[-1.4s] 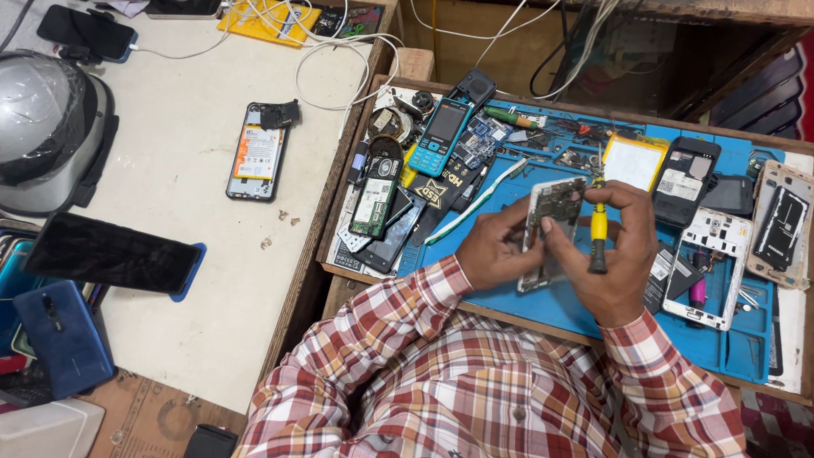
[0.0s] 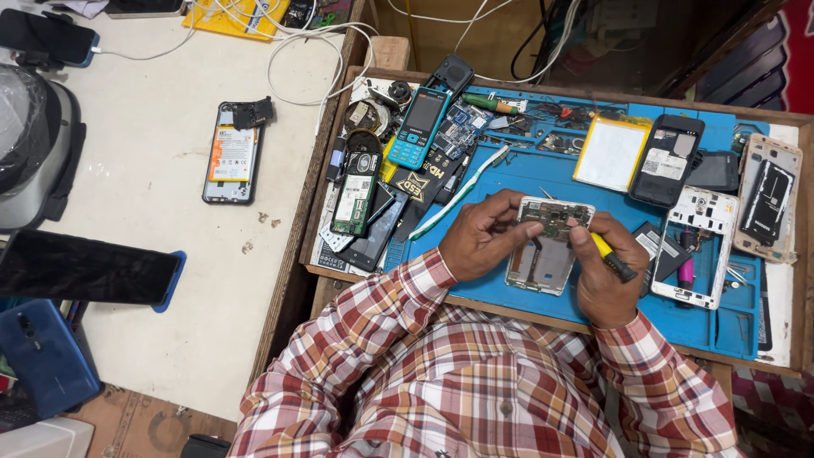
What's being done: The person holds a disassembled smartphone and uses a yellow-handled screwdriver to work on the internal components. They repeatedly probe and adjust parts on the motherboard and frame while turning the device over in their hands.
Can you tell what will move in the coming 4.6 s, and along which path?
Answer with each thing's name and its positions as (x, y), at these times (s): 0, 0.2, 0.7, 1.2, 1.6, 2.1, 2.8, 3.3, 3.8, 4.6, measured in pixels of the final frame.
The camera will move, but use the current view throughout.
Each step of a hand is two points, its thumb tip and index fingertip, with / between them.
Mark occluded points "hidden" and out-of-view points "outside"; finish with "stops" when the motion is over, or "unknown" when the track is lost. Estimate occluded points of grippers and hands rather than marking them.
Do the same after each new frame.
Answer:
disassembled white smartphone: (547, 246) (545, 245) (552, 250) (555, 253) (545, 232) (538, 224) (522, 199) (512, 188) (516, 199) (509, 195)
yellow-handled screwdriver: (603, 249) (599, 248) (599, 249) (607, 251) (607, 245) (592, 238) (583, 238) (579, 241) stops
left hand: (535, 231)/(539, 214) (534, 229)/(538, 211) (544, 252)/(544, 232) (547, 261)/(550, 230) (531, 220)/(539, 198) (522, 207)/(528, 184) (503, 185)/(505, 169) (492, 176)/(493, 161) (500, 184)/(501, 167) (492, 182)/(493, 163)
right hand: (574, 229)/(569, 223) (569, 236)/(566, 225) (576, 244)/(573, 231) (583, 240)/(579, 230) (584, 224)/(565, 227) (567, 226)/(555, 221) (556, 230)/(545, 226) (553, 231)/(543, 226) (555, 226)/(539, 238) (551, 230)/(536, 236)

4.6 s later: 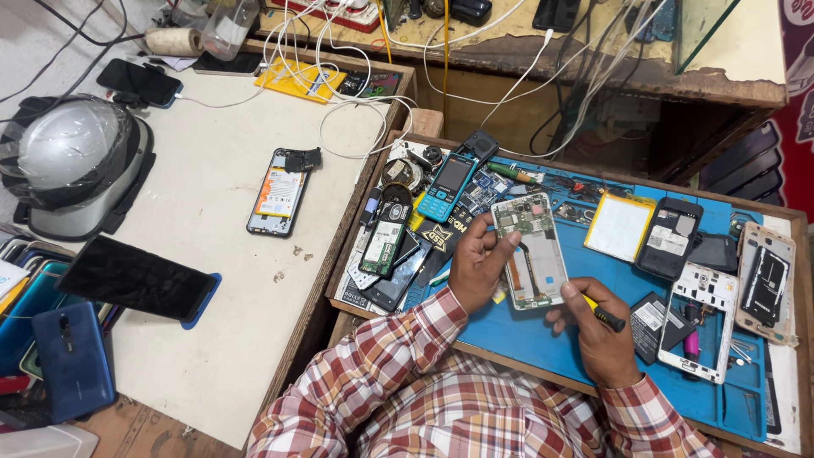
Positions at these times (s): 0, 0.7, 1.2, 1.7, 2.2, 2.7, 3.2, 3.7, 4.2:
disassembled white smartphone: (530, 252) (535, 250) (533, 255) (535, 254) (542, 269) (560, 294) (563, 298) (561, 298) (552, 304)
yellow-handled screwdriver: (593, 307) (591, 307) (581, 312) (583, 311) (600, 303) (613, 303) (614, 304) (613, 306) (604, 309)
left hand: (517, 238)/(518, 221) (527, 249)/(526, 213) (511, 233)/(529, 218) (517, 240)/(528, 222) (527, 249)/(540, 237) (551, 277)/(553, 271) (553, 283)/(554, 276) (549, 278)/(558, 253) (541, 263)/(543, 266)
right hand: (568, 288)/(553, 293) (566, 289)/(553, 295) (550, 301)/(545, 308) (553, 299)/(546, 307) (576, 289)/(565, 290) (590, 285)/(582, 286) (591, 283)/(581, 288) (588, 283)/(580, 291) (575, 290)/(571, 294)

